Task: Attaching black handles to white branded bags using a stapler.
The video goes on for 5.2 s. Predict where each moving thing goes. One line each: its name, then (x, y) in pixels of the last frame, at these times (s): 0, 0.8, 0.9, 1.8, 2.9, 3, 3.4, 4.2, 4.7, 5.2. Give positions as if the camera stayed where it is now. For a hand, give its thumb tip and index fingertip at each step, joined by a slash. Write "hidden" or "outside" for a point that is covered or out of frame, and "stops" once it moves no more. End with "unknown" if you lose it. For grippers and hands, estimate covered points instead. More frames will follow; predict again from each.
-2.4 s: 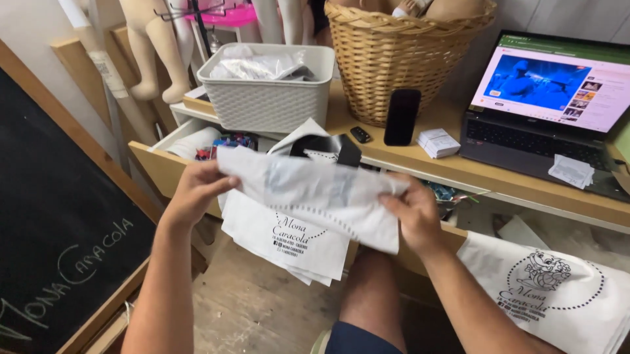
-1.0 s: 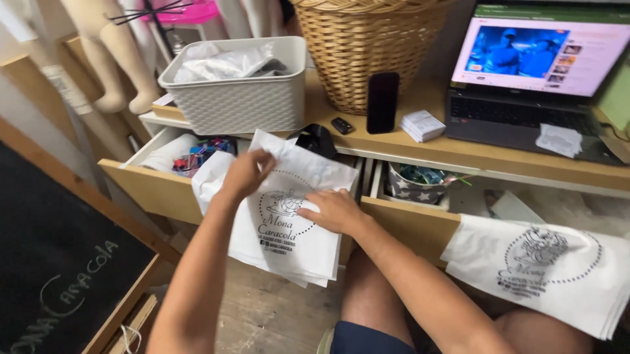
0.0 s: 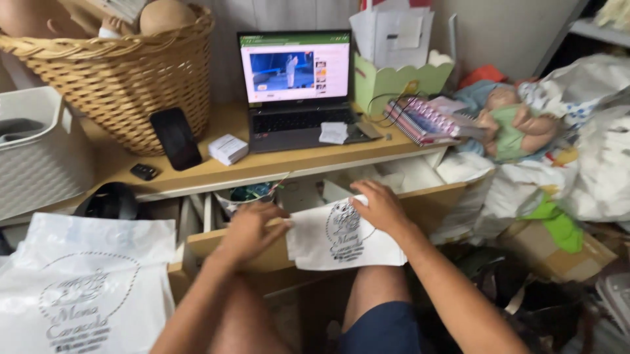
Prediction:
white branded bag with black handles: (345, 234) (350, 236) (351, 233) (328, 250) (332, 314) (332, 314) (325, 313) (318, 286) (339, 307) (340, 305)
left hand: (291, 226)/(290, 219) (324, 216)/(324, 211) (324, 220)/(325, 213) (282, 247)/(265, 238) (344, 282)/(332, 291) (324, 272)/(331, 285) (290, 261)/(286, 267) (265, 241)/(264, 242) (321, 239)/(324, 243) (323, 258)/(300, 221)
right hand: (351, 199)/(349, 185) (365, 209)/(361, 205) (365, 212)/(362, 208) (369, 256)/(366, 236) (319, 262)/(329, 269) (321, 258)/(329, 264) (361, 240)/(349, 241) (416, 263)/(394, 273) (353, 257)/(345, 195) (357, 255)/(347, 239)

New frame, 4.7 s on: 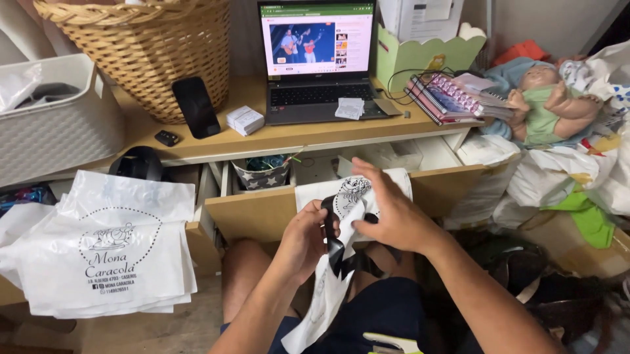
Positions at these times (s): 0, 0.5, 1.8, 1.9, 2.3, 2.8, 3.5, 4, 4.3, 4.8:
white branded bag with black handles: (333, 270) (337, 270) hidden hidden (331, 219) (339, 233) (335, 251) (336, 253) (332, 251) (330, 254)
small white printed card: hidden hidden (344, 106) (344, 106) (341, 106) (352, 119) (333, 224) stops
left hand: (325, 210)/(327, 214) (325, 227)/(307, 193) unknown
right hand: (354, 229)/(350, 168) (359, 228)/(351, 212) (337, 118)/(339, 109) (337, 119)/(338, 108) (337, 112)/(334, 110) (372, 131)/(365, 128) (342, 207)/(323, 196) (342, 222)/(325, 197) (341, 225)/(315, 186) (343, 224)/(318, 183)

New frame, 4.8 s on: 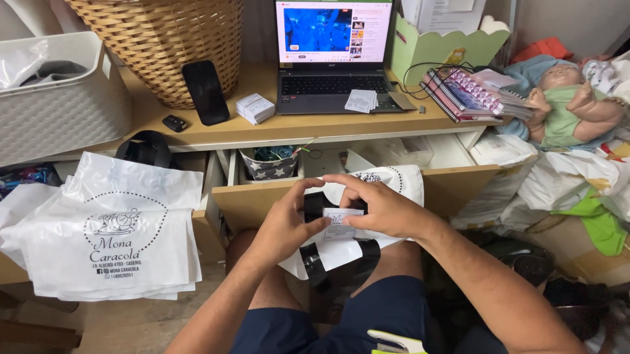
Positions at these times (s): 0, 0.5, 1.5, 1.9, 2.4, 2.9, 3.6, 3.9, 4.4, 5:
white branded bag with black handles: (335, 251) (336, 252) (336, 252) (336, 257) (322, 259) (326, 258) (339, 261) (333, 251) (337, 250) (340, 237)
small white printed card: (342, 223) (343, 223) (328, 227) (333, 234) (335, 237) (327, 234) (333, 227) (329, 226) (329, 226) hidden
lime green and white stapler: (396, 343) (396, 343) (391, 347) (409, 323) (377, 228) (337, 230) (342, 229) (379, 207) (394, 342) (403, 338)
left hand: (326, 224)/(324, 186) (326, 220)/(328, 189) (315, 228)/(312, 198) (317, 236)/(316, 203) (322, 234)/(320, 208) (317, 235)/(321, 202) (320, 233)/(323, 201) (314, 225)/(314, 196) (317, 222)/(315, 195) (273, 212)/(276, 165)
right hand: (349, 221)/(325, 177) (350, 218)/(327, 178) outside/(383, 330) (403, 351)/(396, 305) (382, 251)/(366, 208) (349, 245)/(346, 216) (350, 240)/(347, 209) (381, 238)/(376, 192) outside/(389, 319) (384, 189)/(386, 198)

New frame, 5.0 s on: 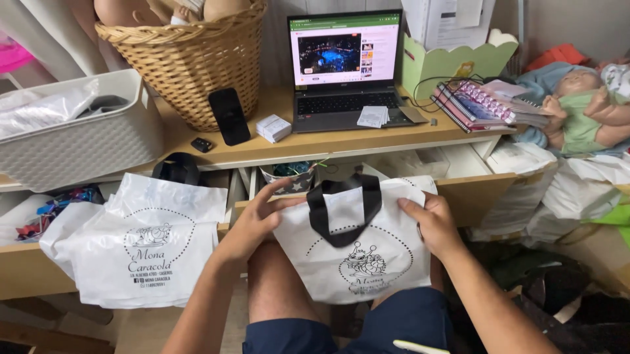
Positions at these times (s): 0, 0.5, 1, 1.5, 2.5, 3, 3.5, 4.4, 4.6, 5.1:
white branded bag with black handles: (354, 246) (348, 235) (242, 232) (160, 207) (166, 248) (169, 244) (167, 246) (153, 239) stops
white branded bag with black handles: (418, 187) (418, 187) (418, 187) (418, 187) (418, 187) (418, 187) (418, 187) (373, 206) (381, 206) (385, 207)
left hand: (289, 221)/(292, 179) (294, 206)/(289, 203) (163, 226)/(165, 224) (72, 240)/(83, 215) (116, 252)/(92, 220) (166, 226)/(168, 221) (171, 211)/(166, 227) (330, 214)/(328, 205) (336, 201)/(336, 191) (335, 203)/(333, 198)
right hand: (396, 199)/(399, 208) (405, 182)/(402, 187) (302, 181)/(298, 175) (213, 154)/(212, 149) (222, 177)/(218, 162) (192, 204)/(188, 191) (178, 243)/(191, 222) (422, 179)/(424, 173) stops

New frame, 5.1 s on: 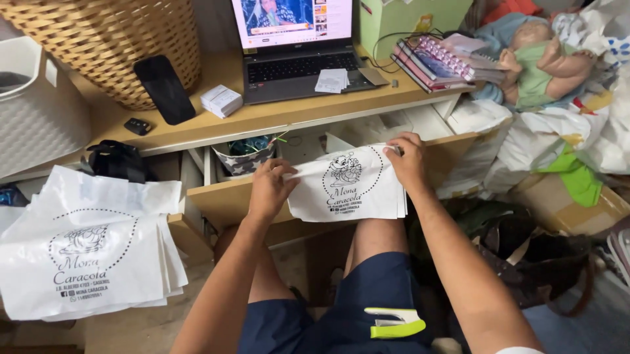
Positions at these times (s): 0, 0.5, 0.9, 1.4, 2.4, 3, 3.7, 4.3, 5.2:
white branded bag with black handles: (346, 184) (345, 184) (346, 185) (344, 182) (325, 197) (327, 226) (311, 258) (311, 252) (298, 210)
left hand: (298, 179)/(296, 174) (294, 175)/(289, 169) (298, 175)/(297, 172) (300, 179)/(293, 176) (285, 185)/(275, 180) (280, 177)/(298, 192) (307, 217)/(297, 199) (311, 206)/(305, 187) (213, 202)/(209, 199)
right hand: (386, 148)/(388, 143) (382, 153)/(385, 145) (384, 154)/(385, 151) (383, 164)/(385, 166) (369, 164)/(373, 162) (361, 182)/(352, 176) (319, 193)/(322, 203) (312, 179)/(324, 202) (400, 169)/(392, 175)

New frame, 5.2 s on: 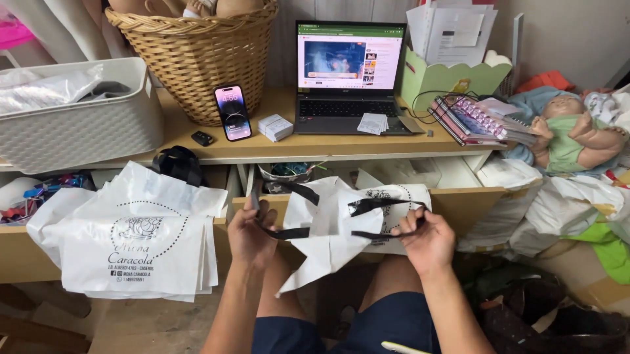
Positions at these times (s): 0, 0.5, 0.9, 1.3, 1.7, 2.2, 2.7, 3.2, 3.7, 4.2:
white branded bag with black handles: (330, 231) (325, 246) (339, 254) (338, 262) (346, 250) (370, 242) (350, 233) (356, 246) stops
small white printed card: (372, 123) (372, 123) (372, 123) (372, 123) (372, 123) (372, 123) (372, 122) (366, 122) (371, 115) (361, 222)
left hand: (256, 212)/(253, 209) (324, 216)/(331, 179) (323, 222)/(335, 188) (331, 220)/(336, 197) (327, 235)/(329, 200) (338, 245)/(344, 217) (336, 240)/(339, 219) (324, 253)/(327, 218) (333, 234)/(335, 205) (339, 233)/(342, 200)
right hand: (427, 211)/(419, 215) (404, 216)/(398, 192) (366, 222)/(368, 215) (358, 226)/(353, 221) (369, 213)/(365, 209) (371, 130)/(372, 114) (374, 135)/(370, 136) (373, 118)/(374, 119) (388, 117)/(395, 95) (360, 215)/(352, 209)

